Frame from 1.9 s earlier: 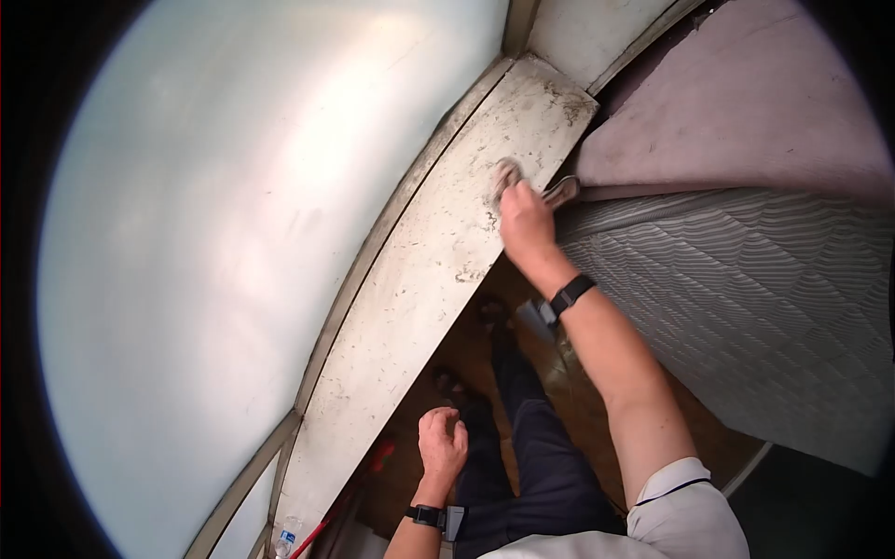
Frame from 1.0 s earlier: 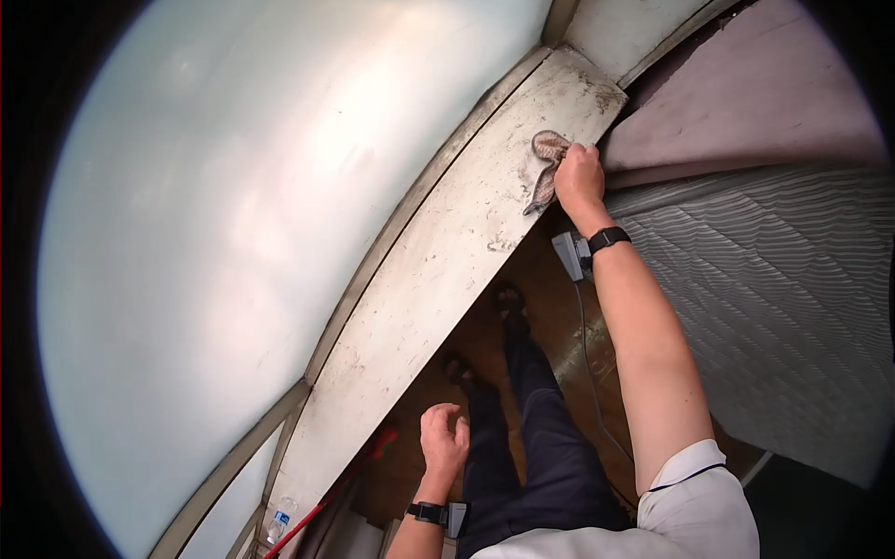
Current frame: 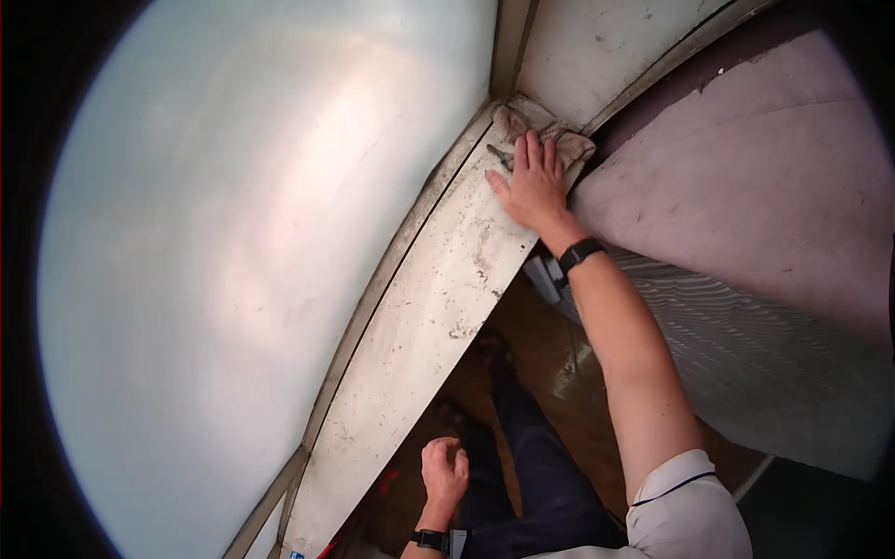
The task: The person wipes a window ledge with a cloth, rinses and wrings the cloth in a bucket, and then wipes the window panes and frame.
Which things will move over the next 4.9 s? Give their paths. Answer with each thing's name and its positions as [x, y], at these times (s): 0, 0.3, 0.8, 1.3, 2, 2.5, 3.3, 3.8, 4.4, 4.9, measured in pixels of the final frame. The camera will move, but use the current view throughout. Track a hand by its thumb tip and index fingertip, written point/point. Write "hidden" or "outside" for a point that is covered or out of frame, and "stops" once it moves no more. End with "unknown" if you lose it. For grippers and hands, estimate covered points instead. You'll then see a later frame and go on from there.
beige striped cleaning cloth: [537, 137] [553, 137] [530, 123] [582, 153] [457, 211] [496, 169] [381, 408] [461, 212] [324, 490] [373, 390]
left hand: [461, 454]/[455, 446] [464, 447]/[459, 439] [463, 453]/[457, 445] [466, 457]/[461, 450] [470, 461]/[464, 454] [468, 466]/[462, 459] [452, 510]/[446, 505] [454, 517]/[449, 513] [447, 553]/[444, 550] [455, 551]/[453, 548]
right hand: [491, 177]/[527, 138] [500, 170]/[542, 130] [477, 153]/[520, 121] [530, 166]/[581, 151] [402, 292]/[426, 235] [481, 206]/[497, 166] [408, 446]/[387, 414] [427, 258]/[451, 213] [356, 516]/[335, 497] [377, 419]/[369, 383]

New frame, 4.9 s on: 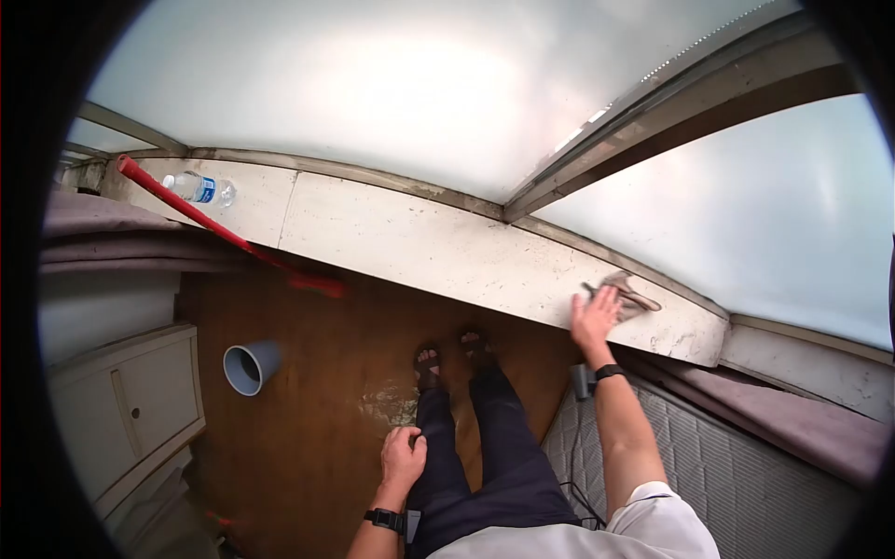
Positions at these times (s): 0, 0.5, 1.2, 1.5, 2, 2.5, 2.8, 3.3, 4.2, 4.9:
beige striped cleaning cloth: [621, 296] [435, 261] [525, 262] [364, 192] [509, 267] [626, 312] [545, 291] [709, 342] [658, 342] [685, 343]
left hand: [422, 439]/[418, 433] [450, 421]/[444, 415] [460, 429]/[454, 425] [447, 444]/[441, 441] [459, 445]/[455, 441] [464, 471]/[459, 467] [485, 470]/[481, 466] [572, 454]/[567, 449] [570, 452]/[565, 447] [560, 456]/[555, 451]
right hand: [574, 297]/[607, 286] [444, 329]/[435, 293] [509, 324]/[520, 280] [344, 254]/[352, 207] [512, 328]/[516, 289] [576, 332]/[601, 308] [506, 346]/[525, 311] [684, 351]/[699, 345] [640, 358]/[653, 341] [655, 360]/[670, 348]

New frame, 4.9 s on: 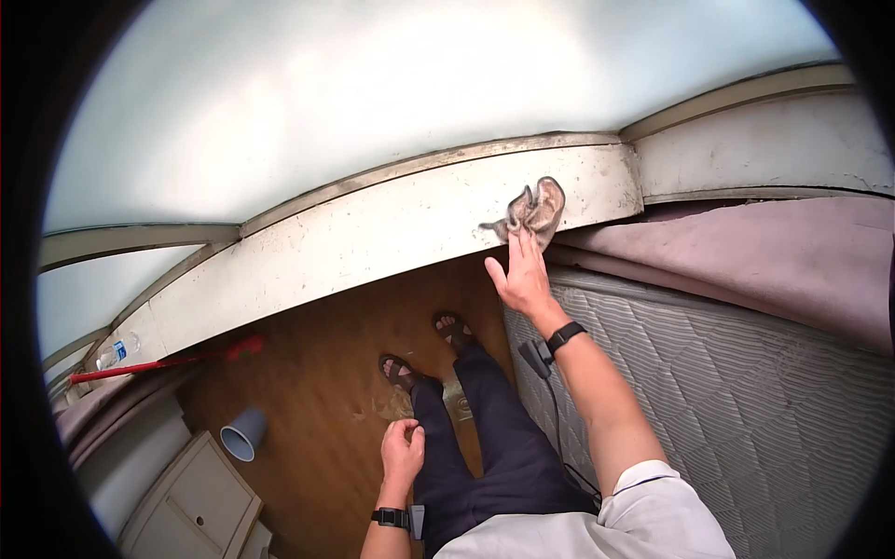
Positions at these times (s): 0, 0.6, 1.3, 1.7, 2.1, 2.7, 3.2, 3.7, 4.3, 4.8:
beige striped cleaning cloth: [531, 212] [469, 235] [516, 224] [602, 157] [580, 204] [279, 375] [310, 373] [240, 438] [221, 464] [234, 446]
left hand: [417, 426]/[413, 422] [410, 432]/[406, 429] [424, 425]/[420, 420] [439, 412]/[434, 407] [427, 421]/[420, 416] [358, 523]/[360, 520] [407, 551]/[410, 552] outside [250, 534]/[253, 533] [240, 485]/[243, 481]
right hand: [489, 261]/[515, 230] [416, 287]/[443, 247] [463, 265]/[500, 230] [570, 166]/[598, 153] [536, 217]/[563, 201] [260, 368]/[262, 365] [300, 378]/[296, 359] [224, 440]/[228, 434] [211, 466]/[211, 456] [236, 450]/[238, 443]

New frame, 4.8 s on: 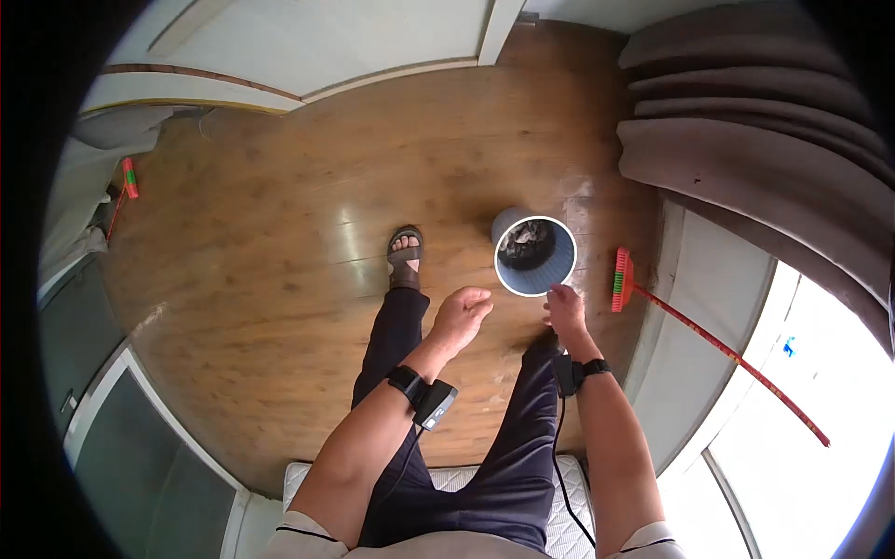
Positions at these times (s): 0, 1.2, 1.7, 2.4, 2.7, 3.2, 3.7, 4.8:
beige striped cleaning cloth: [526, 239] [516, 248] [536, 254] [523, 246] [533, 251] [515, 250] [530, 250] [512, 245]
left hand: [490, 302]/[487, 295] [515, 259]/[507, 256] [522, 252]/[530, 259] [518, 246]/[517, 252] [516, 245]/[530, 255] [515, 242]/[506, 251] [518, 251]/[520, 256] [516, 245]/[511, 253]
right hand: [548, 292]/[548, 286] [519, 251]/[517, 254] [525, 258]/[524, 266] [515, 262]/[517, 263] [524, 273]/[518, 274] [528, 238]/[530, 237] [525, 272]/[523, 269] [521, 256]/[522, 262]

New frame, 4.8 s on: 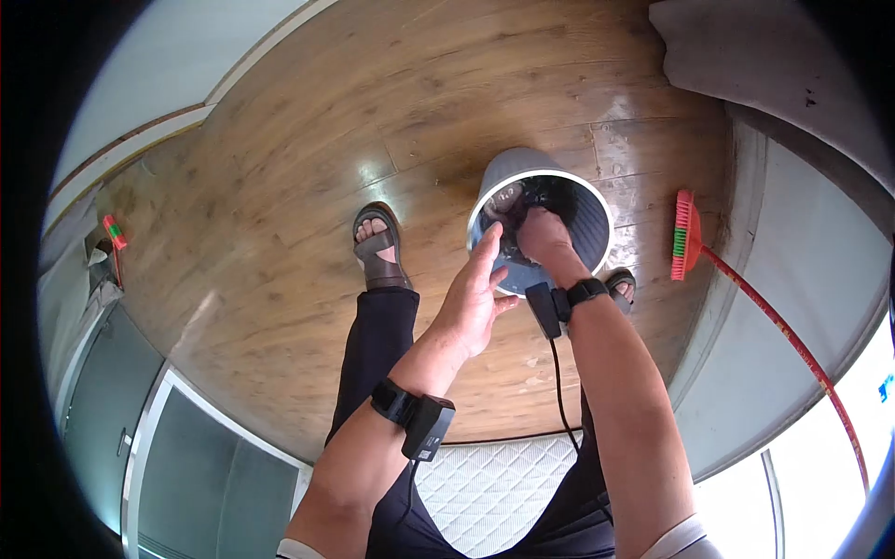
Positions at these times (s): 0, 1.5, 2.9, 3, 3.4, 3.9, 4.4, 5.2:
beige striped cleaning cloth: [509, 208] [495, 247] [510, 272] [522, 253] [513, 211] [496, 243] [516, 254] [506, 279]
left hand: [483, 230]/[495, 229] [500, 225]/[525, 229] [501, 243]/[529, 255] [497, 242]/[526, 249] [471, 233]/[491, 237] [490, 240]/[511, 241] [493, 243]/[522, 239] [494, 245]/[502, 236]
right hand: [528, 220]/[532, 227] [518, 271]/[502, 272] [506, 289]/[495, 295] [505, 263]/[507, 267] [535, 201]/[538, 199] [501, 273]/[509, 274] [532, 229]/[535, 247] [498, 319]/[491, 327]

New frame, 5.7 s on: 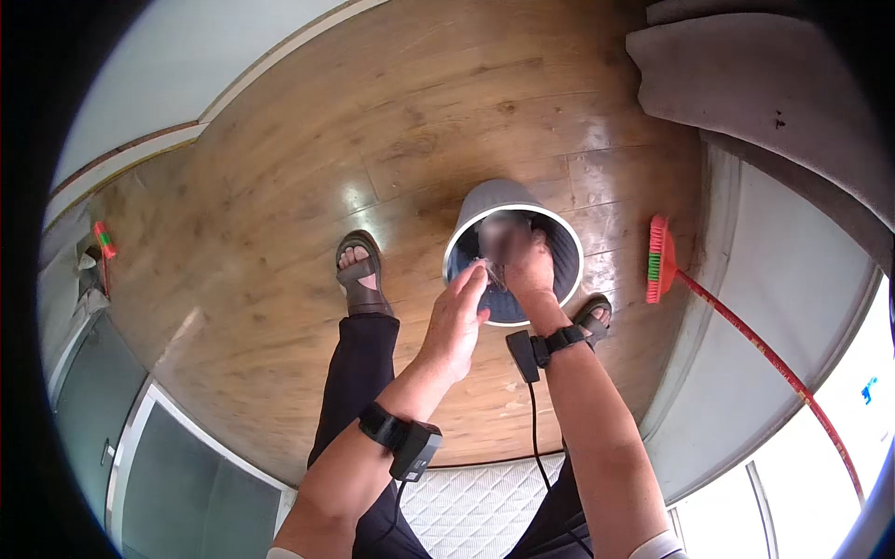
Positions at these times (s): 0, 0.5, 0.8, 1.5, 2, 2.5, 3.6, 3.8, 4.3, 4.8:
beige striped cleaning cloth: [501, 243] [484, 275] [498, 333] [535, 391] [542, 383] [505, 319] [495, 358] [493, 355] [515, 384] outside
left hand: [479, 271]/[481, 261] [485, 288]/[481, 269] [490, 323]/[498, 314] [530, 358]/[544, 330] [553, 364]/[540, 356] [494, 293]/[478, 295] [511, 332]/[487, 342] [498, 322]/[481, 342] [481, 371]/[483, 372] outside
right hand: [514, 232]/[526, 235] [482, 320]/[488, 309] [527, 337]/[523, 331] [565, 355]/[518, 381] [517, 419]/[520, 417] [509, 357]/[532, 338] [503, 360]/[517, 352] [507, 360]/[519, 356] [533, 413]/[557, 391] outside

